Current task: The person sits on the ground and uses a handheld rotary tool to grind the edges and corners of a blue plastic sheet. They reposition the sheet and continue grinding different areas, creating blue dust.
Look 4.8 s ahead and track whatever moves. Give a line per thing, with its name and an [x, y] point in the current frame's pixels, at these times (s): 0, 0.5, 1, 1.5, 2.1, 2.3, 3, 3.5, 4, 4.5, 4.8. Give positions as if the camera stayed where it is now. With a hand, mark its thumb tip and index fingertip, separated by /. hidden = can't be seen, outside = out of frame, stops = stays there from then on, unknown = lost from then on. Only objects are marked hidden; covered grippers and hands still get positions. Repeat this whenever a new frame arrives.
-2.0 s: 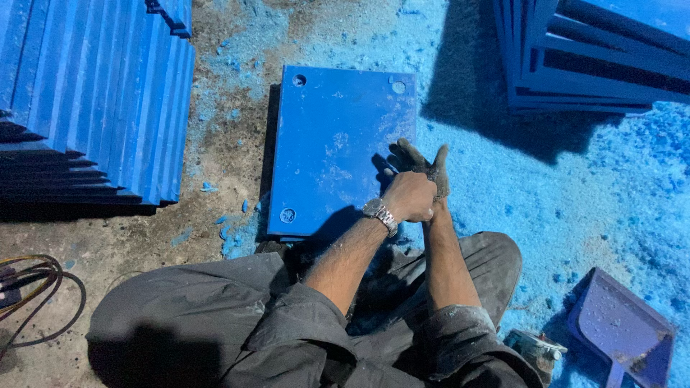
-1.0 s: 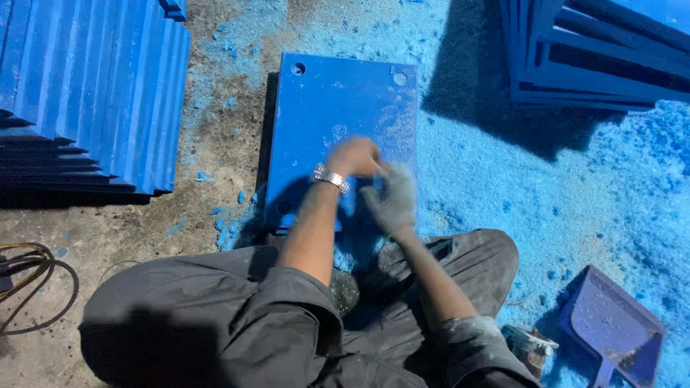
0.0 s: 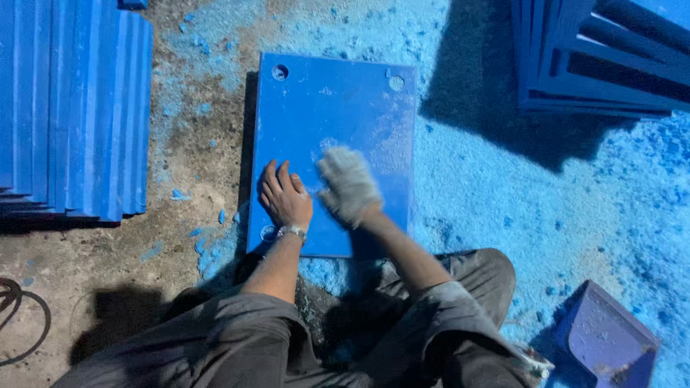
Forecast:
blue plastic sheet with four corner holes: [668, 11] [668, 11] [668, 11] outside [672, 34] [643, 60] [593, 116] [499, 219] [374, 191] [325, 170] [326, 168]
left hand: [295, 174]/[287, 163] [359, 208]/[356, 188] [365, 198]/[358, 184] [405, 173]/[400, 171] [516, 106]/[507, 105] [539, 108]/[502, 108] [466, 56]/[452, 55] [397, 74]/[384, 108] [237, 129]/[251, 160] [214, 132]/[226, 164] [233, 132]/[222, 146]
right hand: [323, 195]/[326, 163] [334, 149]/[341, 114] [443, 104]/[458, 109] [554, 37]/outside [520, 131]/[546, 109] [545, 192]/[579, 161] [621, 234]/[595, 233] [530, 327]/[527, 315] [470, 227]/[466, 234] [408, 205]/[419, 213] [414, 198]/[421, 212]

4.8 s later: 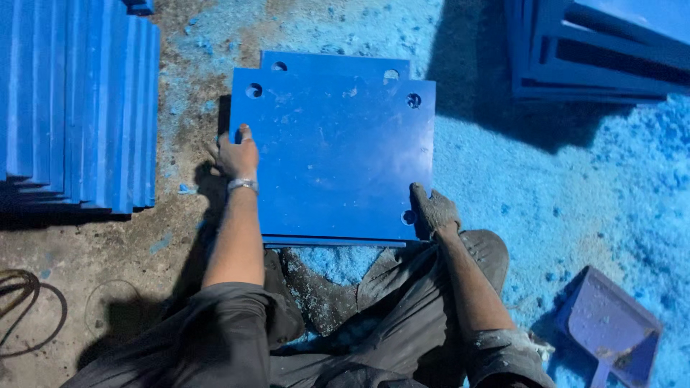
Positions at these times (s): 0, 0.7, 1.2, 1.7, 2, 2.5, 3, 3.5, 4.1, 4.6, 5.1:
blue plastic sheet with four corner holes: [332, 154] [336, 171] [336, 171] [336, 171] [336, 171] [336, 171] [336, 171] [336, 171] [336, 171] [336, 171] [322, 161]
gray corded rotary tool: hidden [518, 358] [514, 361] [581, 303] [539, 255] [561, 240] [566, 254] [542, 244] [527, 240] [505, 236] [477, 220]
left hand: [246, 122]/[234, 135] [484, 203]/[474, 196] [458, 173]/[447, 171] [484, 163]/[476, 153] [510, 248]/[509, 173] [511, 210]/[491, 168] [512, 263]/[522, 201] [522, 267]/[535, 219] [539, 272]/[560, 234] [518, 275]/[529, 226] [382, 245]/[397, 226]
right hand: [415, 187]/[422, 202] [514, 347]/[541, 355] [500, 362]/[515, 367] [542, 308]/[567, 295] [513, 256]/[540, 238] [539, 233]/[598, 244] [588, 273]/[576, 217] [512, 238]/[526, 210] [504, 238]/[513, 220] [493, 217]/[494, 202] [465, 216]/[480, 207]

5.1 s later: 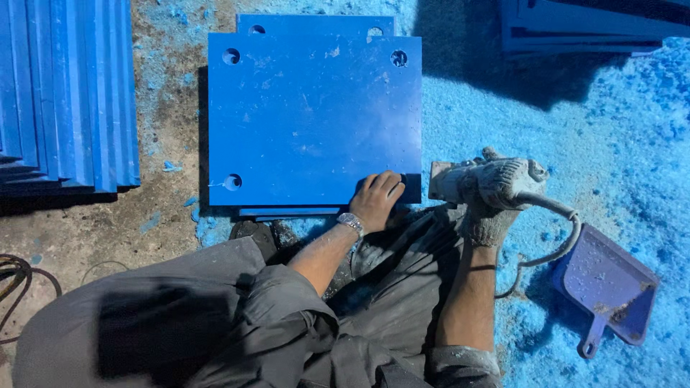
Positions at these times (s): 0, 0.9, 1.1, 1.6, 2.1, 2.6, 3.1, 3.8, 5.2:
blue plastic sheet with four corner holes: [315, 121] [304, 91] [305, 90] [308, 88] [308, 90] [309, 92] [308, 94] stops
gray corded rotary tool: [487, 182] [453, 181] [449, 178] [445, 175] [442, 176] [443, 176] [442, 175] stops
left hand: [384, 207]/[399, 187] [389, 182]/[395, 153] [387, 192]/[397, 156] [404, 193]/[405, 158] [374, 168]/[406, 160] [373, 171]/[402, 160] [375, 170]/[400, 160] [377, 176]/[400, 160] [376, 179]/[388, 158]
right hand: [474, 177]/[490, 167] [437, 187]/[452, 175] [443, 162]/[453, 152] [424, 190]/[438, 175] [421, 194]/[432, 180] [418, 197]/[431, 182] [418, 194]/[431, 176] [419, 189]/[426, 184] [417, 184]/[420, 188]

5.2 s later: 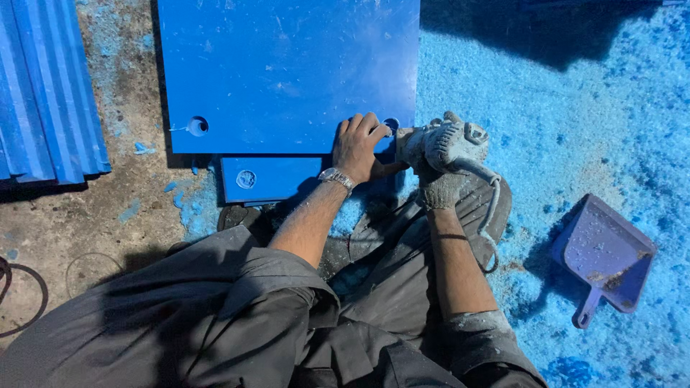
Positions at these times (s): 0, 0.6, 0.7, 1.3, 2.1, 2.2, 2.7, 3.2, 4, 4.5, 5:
gray corded rotary tool: [442, 144] [446, 140] [445, 140] [447, 135] [449, 128] [449, 128] [450, 124] [451, 121] [454, 117] [453, 114] [454, 110]
left hand: [372, 155]/[386, 132] [377, 158]/[386, 134] [398, 159]/[386, 134] [393, 164]/[387, 139] [410, 166]/[387, 139] [409, 166]/[388, 137] [407, 168]/[388, 134] [406, 171]/[387, 132] [398, 169]/[387, 144] stops
right hand: [416, 159]/[420, 164] [420, 155]/[422, 162] [420, 156]/[422, 162] [420, 151]/[424, 157] [422, 141]/[433, 131] [423, 138]/[435, 126] [425, 131]/[440, 115] [425, 128]/[441, 113] [426, 122]/[445, 102] stops

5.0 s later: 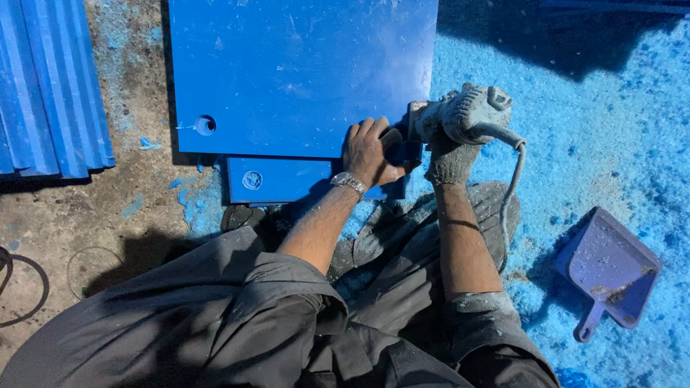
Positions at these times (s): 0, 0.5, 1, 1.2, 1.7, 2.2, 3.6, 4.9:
gray corded rotary tool: [460, 115] [460, 112] [459, 109] [458, 107] [455, 105] [456, 102] [453, 97] [453, 86]
left hand: [403, 172]/[388, 140] [398, 173]/[386, 140] [394, 173]/[387, 148] [396, 173]/[390, 149] [398, 173]/[395, 147] [401, 174]/[396, 147] [406, 174]/[393, 146] [408, 175]/[393, 154]
right hand: [431, 124]/[447, 110] [435, 118]/[447, 107] [430, 115]/[445, 99] [430, 113]/[445, 98] [428, 112]/[442, 98] [428, 109]/[440, 98] [432, 102]/[439, 96] [427, 94]/[439, 84]

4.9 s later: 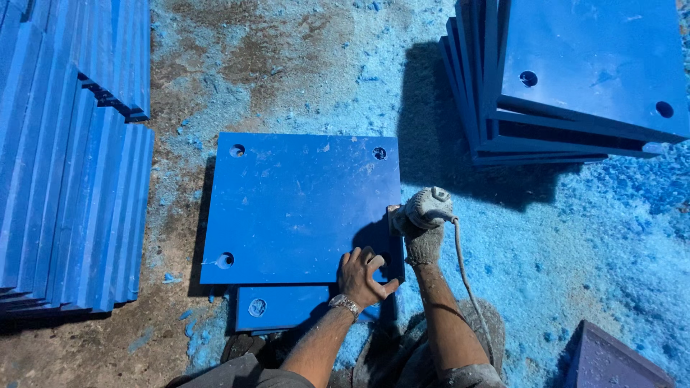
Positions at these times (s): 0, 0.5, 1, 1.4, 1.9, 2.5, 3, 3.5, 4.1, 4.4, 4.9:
blue plastic sheet with four corner holes: [303, 206] [300, 209] [299, 211] [301, 210] [302, 209] [303, 207] [303, 206] [304, 205] [306, 233] [301, 266] [304, 267]
gray corded rotary tool: [419, 211] [415, 208] [413, 206] [415, 200] [419, 198] [422, 193] [424, 188] [425, 183] [430, 216] [428, 254] [431, 258]
left hand: [395, 286]/[379, 267] [393, 286]/[376, 270] [393, 287]/[377, 272] [393, 286]/[377, 271] [394, 288]/[379, 274] [395, 292]/[380, 274] [398, 292]/[383, 275] [397, 295]/[382, 275] [395, 328]/[386, 309] [396, 362]/[386, 345] [360, 250]/[350, 199]
right hand: [400, 218]/[409, 211] [400, 214]/[408, 206] [401, 211]/[408, 205] [396, 206]/[407, 199] [399, 204]/[412, 193] [402, 199]/[413, 192] [402, 195]/[413, 185] [403, 189]/[415, 183] [410, 220]/[415, 217] [411, 256]/[419, 249] [412, 264]/[419, 252]

